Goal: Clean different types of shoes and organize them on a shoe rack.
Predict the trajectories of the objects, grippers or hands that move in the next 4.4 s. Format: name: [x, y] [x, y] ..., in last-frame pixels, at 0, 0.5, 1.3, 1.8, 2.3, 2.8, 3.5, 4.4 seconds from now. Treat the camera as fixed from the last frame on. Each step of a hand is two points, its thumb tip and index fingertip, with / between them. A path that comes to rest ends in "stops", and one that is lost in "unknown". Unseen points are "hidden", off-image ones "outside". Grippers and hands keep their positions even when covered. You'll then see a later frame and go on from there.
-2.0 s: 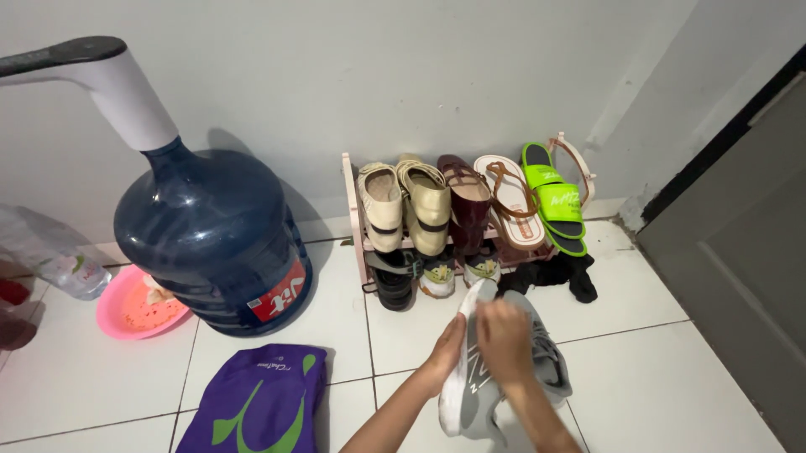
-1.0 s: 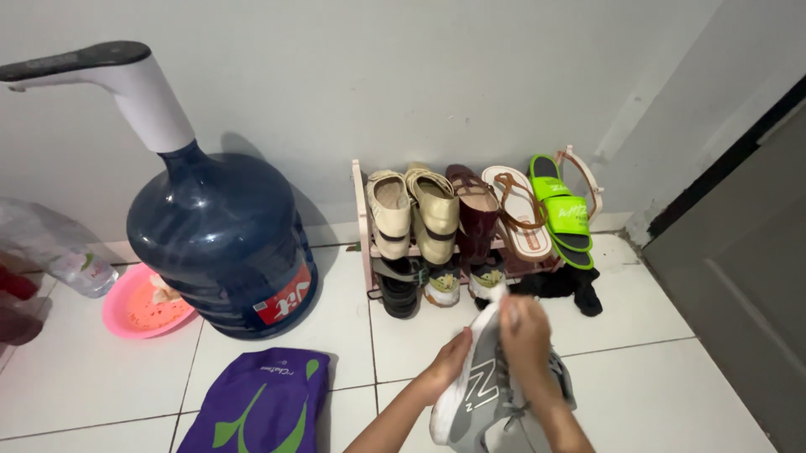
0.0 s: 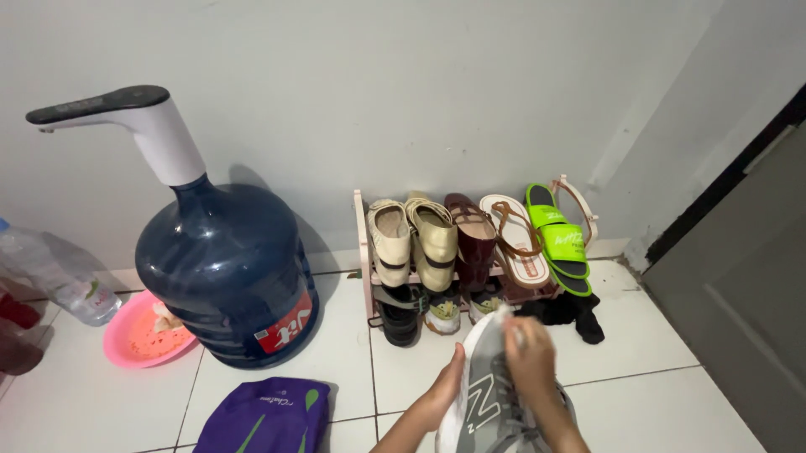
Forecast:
gray New Balance sneaker: [481, 393] [480, 388] [460, 367] [453, 368] [453, 380] [453, 383] [455, 390] [556, 366]
crumpled white wipe: [506, 315] [501, 330] [494, 354] [487, 352] [495, 350] [495, 359] [493, 412] [450, 400]
left hand: [458, 345]/[482, 356] [451, 338]/[475, 348] [424, 330]/[475, 348] [430, 336]/[470, 357] [446, 359]/[461, 364] [430, 373]/[443, 370] [440, 361]/[463, 375] [521, 341]/[512, 357]
right hand: [509, 328]/[510, 325] [508, 331]/[506, 328] [499, 366]/[496, 361] [483, 368]/[484, 363] [490, 365]/[492, 358] [483, 381]/[487, 375] [490, 420]/[489, 420] [545, 425]/[585, 387]

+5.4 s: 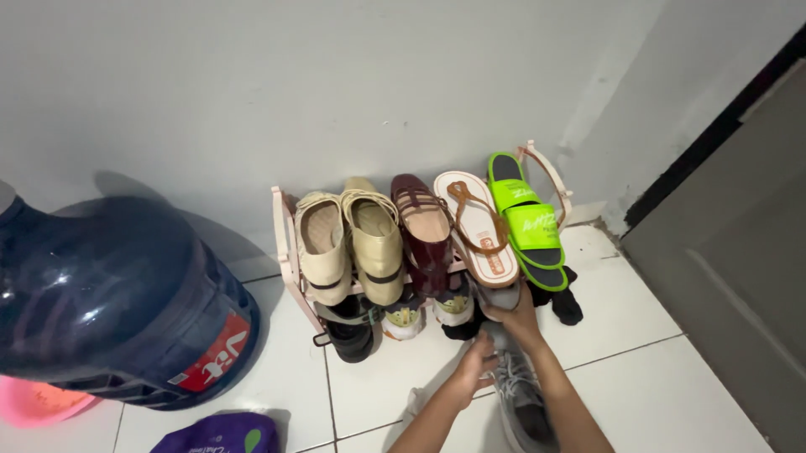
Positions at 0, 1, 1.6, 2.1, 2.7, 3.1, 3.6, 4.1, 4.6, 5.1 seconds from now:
gray New Balance sneaker: [519, 396] [508, 391] [384, 411] [395, 444] [407, 442] [404, 433] [399, 413] [394, 416] stops
crumpled white wipe: [414, 401] hidden hidden [464, 378] [432, 368] [452, 387] [477, 411] stops
white sneaker with yellow-green insole: [453, 306] [453, 306] [453, 306] [453, 306] [453, 306] [448, 297] [440, 294] [439, 308] stops
left hand: [482, 331]/[489, 339] [436, 380]/[440, 380] [364, 369]/[403, 381] [380, 390]/[389, 402] [393, 379]/[405, 398] [388, 387]/[388, 404] [384, 379]/[389, 395] [376, 384]/[388, 393] [379, 386]/[386, 396] [380, 390]/[383, 404]
right hand: [484, 307]/[514, 270] [535, 395]/[532, 367] [440, 417]/[428, 383] [457, 390]/[464, 374] [458, 376]/[445, 367] [430, 302]/[458, 285] [430, 295]/[463, 273] [492, 311]/[536, 304] [478, 295]/[510, 278] [490, 346]/[503, 329]

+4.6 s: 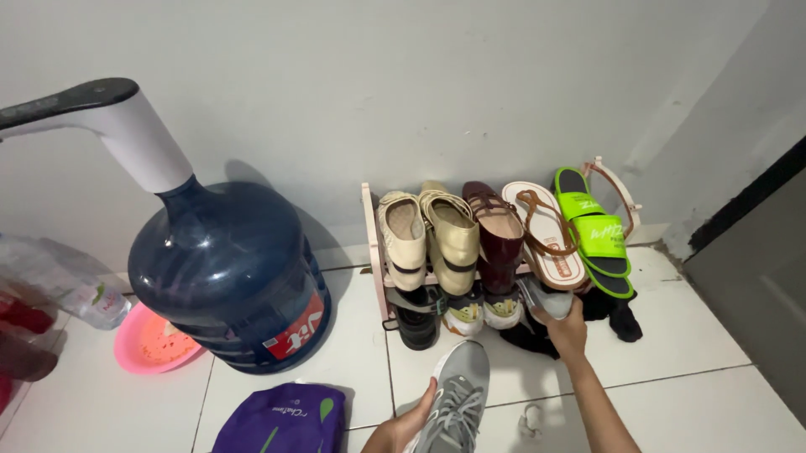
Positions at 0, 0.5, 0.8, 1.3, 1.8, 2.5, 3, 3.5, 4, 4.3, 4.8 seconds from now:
gray New Balance sneaker: [455, 406] [455, 409] [452, 408] [470, 415] [467, 417] [469, 411] [459, 407] [462, 412] [471, 417] [464, 408] [460, 411]
crumpled white wipe: [530, 420] [530, 420] [527, 421] [487, 375] [499, 351] [512, 372] [510, 374] [517, 381] [528, 352] [506, 398] [514, 372]
left hand: [434, 381]/[435, 395] [434, 385]/[432, 402] [437, 375]/[437, 397] [456, 375]/[455, 395] [453, 371]/[481, 402] [451, 375]/[473, 393] [437, 370]/[460, 385] [443, 376]/[463, 395] [450, 385]/[468, 399] [447, 373]/[469, 396] [456, 388]/[471, 390]
right hand: [533, 307]/[565, 293] [542, 358]/[555, 344] [516, 437]/[514, 416] [496, 379]/[494, 366] [506, 365]/[497, 350] [513, 382]/[510, 368] [514, 386]/[512, 371] [522, 392]/[518, 375] [537, 361]/[532, 345] [513, 410]/[510, 394] [519, 384]/[513, 367]

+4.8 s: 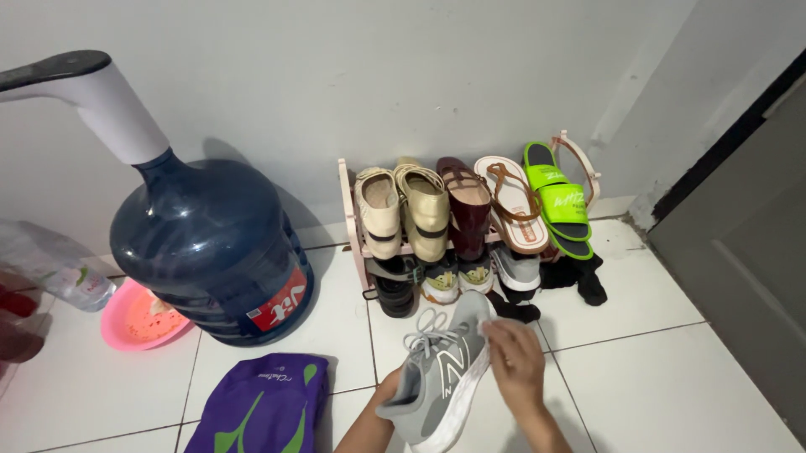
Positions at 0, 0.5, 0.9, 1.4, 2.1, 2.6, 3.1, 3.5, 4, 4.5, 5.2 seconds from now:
gray New Balance sneaker: [442, 375] [444, 370] [448, 350] [444, 350] [455, 373] [450, 371] [446, 370] [446, 374] [433, 363] [435, 363] [466, 383]
crumpled white wipe: [485, 323] [465, 372] [488, 377] [513, 382] hidden hidden [469, 334] [481, 307] [479, 320] [468, 357] [505, 398]
left hand: [438, 353]/[453, 355] [425, 343]/[449, 352] [422, 319]/[458, 325] [397, 320]/[447, 316] [433, 330]/[432, 327] [423, 323]/[464, 341] [413, 318]/[465, 344] [431, 339]/[457, 348] [426, 338]/[442, 333] [427, 342]/[443, 337] [449, 349]/[479, 368]
right hand: [492, 340]/[486, 324] [473, 384]/[469, 370] [446, 414]/[488, 365] [517, 387]/[517, 369] [456, 346]/[450, 333] [455, 324]/[450, 321] [477, 350]/[468, 334] [487, 319]/[479, 306] [481, 345]/[476, 329] [476, 369]/[466, 361] [499, 399]/[497, 390]

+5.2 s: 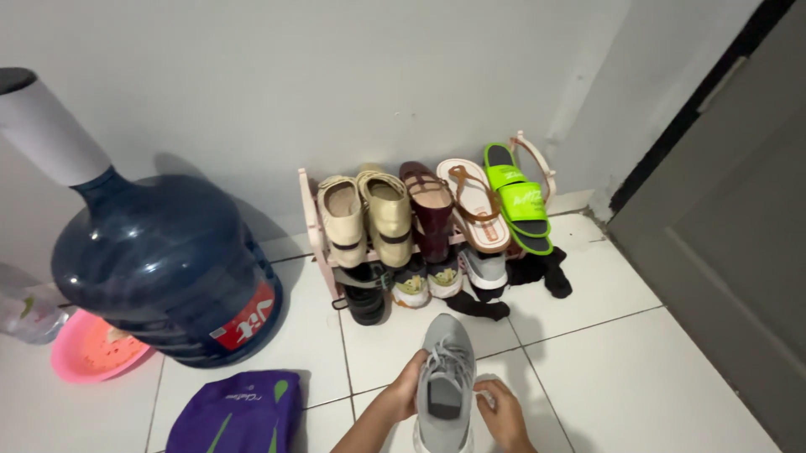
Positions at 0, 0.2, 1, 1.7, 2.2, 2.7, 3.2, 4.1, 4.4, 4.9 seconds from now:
gray New Balance sneaker: [445, 384] [467, 372] [515, 342] [543, 295] [536, 286] [526, 279] [520, 263] stops
crumpled white wipe: [485, 395] hidden hidden [475, 361] stops
left hand: [426, 352]/[457, 368] [448, 340]/[475, 356] [486, 322]/[484, 323] [496, 295]/[493, 254] [481, 287]/[477, 272] [483, 289]/[477, 274] [482, 290]/[477, 278] [470, 300]/[471, 270] [457, 320]/[467, 299] [440, 361]/[444, 358]

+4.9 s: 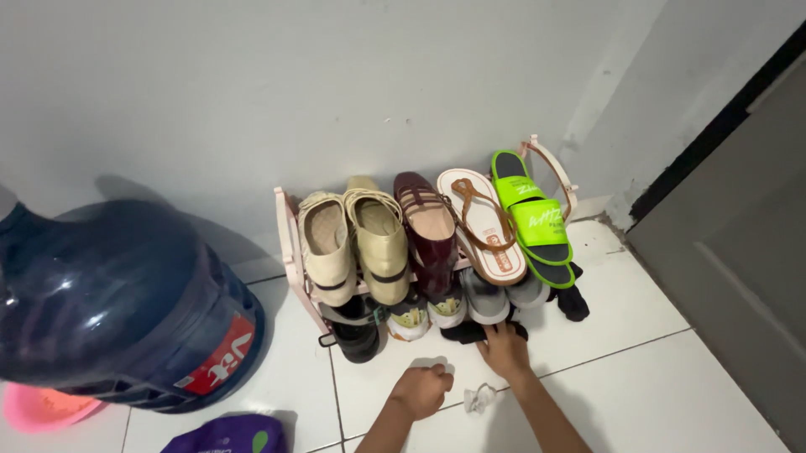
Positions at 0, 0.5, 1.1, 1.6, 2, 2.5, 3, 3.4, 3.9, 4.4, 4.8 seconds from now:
crumpled white wipe: [479, 398] [479, 398] [460, 368] [447, 347] [447, 354] [464, 367] [370, 331] [281, 230] [273, 188] [280, 183] [281, 204]
black sock: [484, 331] [540, 297] [542, 306] [562, 301] hidden hidden hidden hidden hidden hidden hidden
black sock: [570, 297] [570, 297] [568, 283] [582, 279] [573, 279] [559, 280] [542, 280] stops
left hand: [438, 393]/[443, 390] [438, 388]/[448, 370] [468, 411]/[477, 399] [456, 355]/[445, 347] [450, 366]/[444, 353] [463, 369]/[457, 362] [316, 324]/[313, 325] [303, 277]/[294, 261] [299, 271]/[303, 262] [303, 271]/[305, 260] [309, 272]/[308, 261]
right hand: [480, 342]/[480, 315] [535, 313]/[558, 288] [547, 288]/[550, 280] [573, 284]/[588, 278] [564, 263]/[580, 252] [474, 371]/[471, 351] [378, 353]/[371, 333] [288, 234]/[276, 226] [289, 204]/[281, 201] [289, 193]/[282, 190] [298, 214]/[295, 213]

